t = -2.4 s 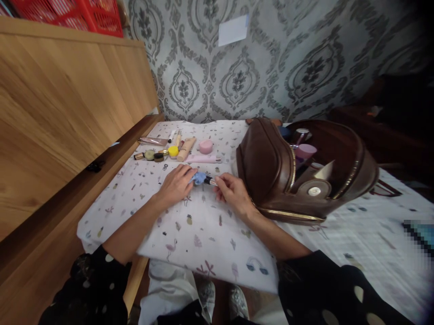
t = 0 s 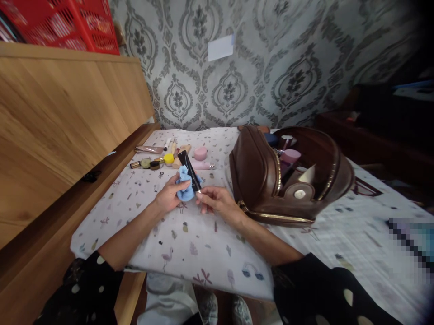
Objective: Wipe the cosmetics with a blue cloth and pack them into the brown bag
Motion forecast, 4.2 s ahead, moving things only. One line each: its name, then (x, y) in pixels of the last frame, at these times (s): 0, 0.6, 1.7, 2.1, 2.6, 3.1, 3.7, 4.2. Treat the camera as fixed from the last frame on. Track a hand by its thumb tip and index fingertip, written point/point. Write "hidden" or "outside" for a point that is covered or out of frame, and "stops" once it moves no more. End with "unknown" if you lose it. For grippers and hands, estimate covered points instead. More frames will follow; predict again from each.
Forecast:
blue cloth: (185, 185) (185, 188) (261, 226) (299, 240) (296, 197) stops
black cosmetic tube: (190, 171) (192, 171) (361, 239) outside outside outside (290, 127) (270, 133)
left hand: (194, 182)/(192, 175) (193, 183)/(194, 178) (276, 233)/(268, 228) (322, 244)/(303, 235) (282, 195)/(302, 183) (278, 194)/(296, 182) (287, 199)/(295, 184) (287, 199)/(296, 183)
right hand: (193, 195)/(197, 201) (196, 190)/(199, 198) outside/(415, 220) outside/(408, 231) outside/(418, 206) outside/(399, 144) (281, 138)/(281, 133) (271, 144)/(262, 136)

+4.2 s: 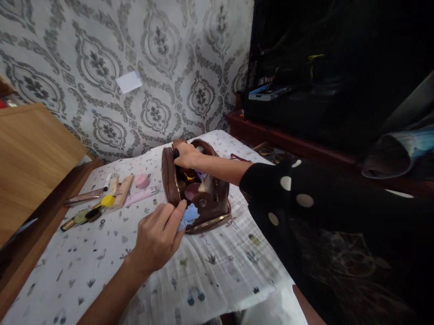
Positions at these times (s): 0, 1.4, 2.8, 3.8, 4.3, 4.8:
blue cloth: (189, 215) (187, 218) (111, 181) (121, 181) (105, 185) (126, 234)
cream tube with silver cap: (113, 185) (113, 185) hidden hidden (104, 175) (138, 218)
left hand: (183, 219)/(187, 201) (179, 218)/(187, 202) (111, 186)/(109, 188) (122, 187)/(118, 186) (109, 184)/(106, 177) (132, 231)/(127, 205)
right hand: (179, 163)/(174, 157) (192, 205)/(192, 212) (139, 244)/(134, 244) (133, 247)/(134, 245) (129, 242)/(136, 236) (127, 236)/(131, 232)

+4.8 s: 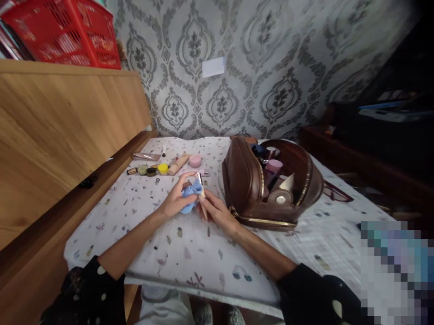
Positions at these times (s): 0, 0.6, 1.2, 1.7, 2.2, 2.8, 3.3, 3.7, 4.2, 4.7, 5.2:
blue cloth: (191, 196) (179, 194) (180, 195) (181, 195) (181, 196) (180, 197) (180, 197) (177, 196) (175, 200) (177, 198) (178, 199)
cream tube with silver cap: (201, 188) (190, 202) (192, 202) (194, 204) (196, 207) (193, 202) (192, 202) (195, 207) (192, 201) (196, 205) (199, 207)
left hand: (199, 195)/(194, 174) (186, 179)/(187, 187) (186, 182)/(188, 189) (188, 185)/(187, 189) (189, 186)/(191, 186) (188, 185)/(184, 191) (188, 185)/(187, 190) (184, 180)/(184, 188) (184, 184)/(183, 193) (186, 185)/(187, 191) (187, 186)/(190, 190)
right hand: (197, 197)/(192, 196) (189, 212)/(193, 208) (191, 208)/(196, 203) (195, 201)/(198, 208) (196, 200)/(199, 208) (195, 206)/(199, 204) (195, 203)/(198, 209) (196, 201)/(195, 211) (196, 203)/(196, 206) (198, 199)/(202, 213) (198, 200)/(197, 203)

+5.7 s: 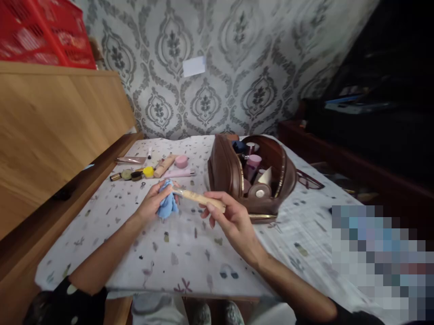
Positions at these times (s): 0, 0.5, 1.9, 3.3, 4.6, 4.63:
blue cloth: (167, 202) (224, 209) (262, 217) (263, 250) (227, 183) (227, 183)
cream tube with silver cap: (198, 199) (293, 210) (252, 205) (264, 232) (240, 135) (240, 135)
left hand: (174, 184)/(176, 187) (240, 192)/(234, 199) (267, 211)/(270, 208) (304, 255)/(265, 240) (229, 181)/(239, 170) (230, 181)/(239, 170)
right hand: (208, 203)/(206, 195) (325, 209)/(313, 190) (311, 243)/(318, 193) (261, 269)/(253, 250) (241, 140)/(237, 135) (240, 140)/(236, 136)

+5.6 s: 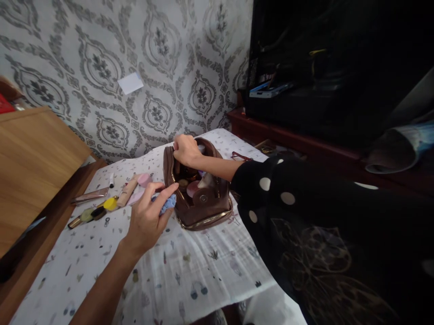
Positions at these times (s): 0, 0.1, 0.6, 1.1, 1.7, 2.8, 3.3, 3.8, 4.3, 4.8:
blue cloth: (167, 202) (168, 202) (168, 202) (168, 205) (142, 207) hidden (116, 203) (122, 234) (143, 224) (131, 227)
pink lip gloss tube: hidden hidden hidden hidden hidden hidden (121, 191) (141, 219) (151, 225) (145, 227)
left hand: (170, 200)/(177, 184) (170, 200)/(178, 184) (170, 200)/(177, 184) (170, 202)/(177, 184) (140, 209)/(143, 208) (128, 189)/(125, 185) (122, 195)/(123, 197) (118, 217)/(123, 219) (141, 230)/(149, 229) (128, 226)/(134, 225)
right hand: (180, 151)/(174, 149) (181, 150)/(174, 148) (182, 152)/(173, 149) (176, 145)/(171, 146) (148, 238)/(144, 242) (142, 231)/(139, 230) (141, 228)/(140, 217) (145, 228)/(140, 220) (151, 229)/(149, 227) (147, 231)/(148, 228)

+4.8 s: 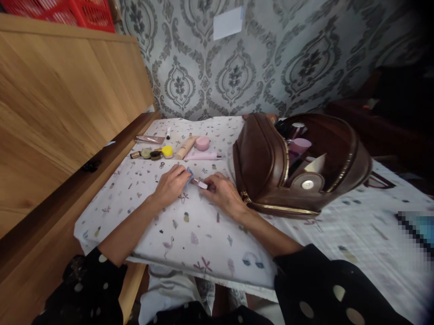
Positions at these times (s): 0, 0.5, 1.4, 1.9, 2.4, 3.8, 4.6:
blue cloth: (189, 178) (185, 177) (185, 182) (200, 189) (187, 184) hidden (171, 188)
left hand: (189, 175)/(191, 177) (185, 173)/(187, 175) (182, 176)/(186, 178) (199, 185)/(201, 187) (184, 178)/(188, 181) (182, 177)/(183, 180) (168, 192)/(176, 180)

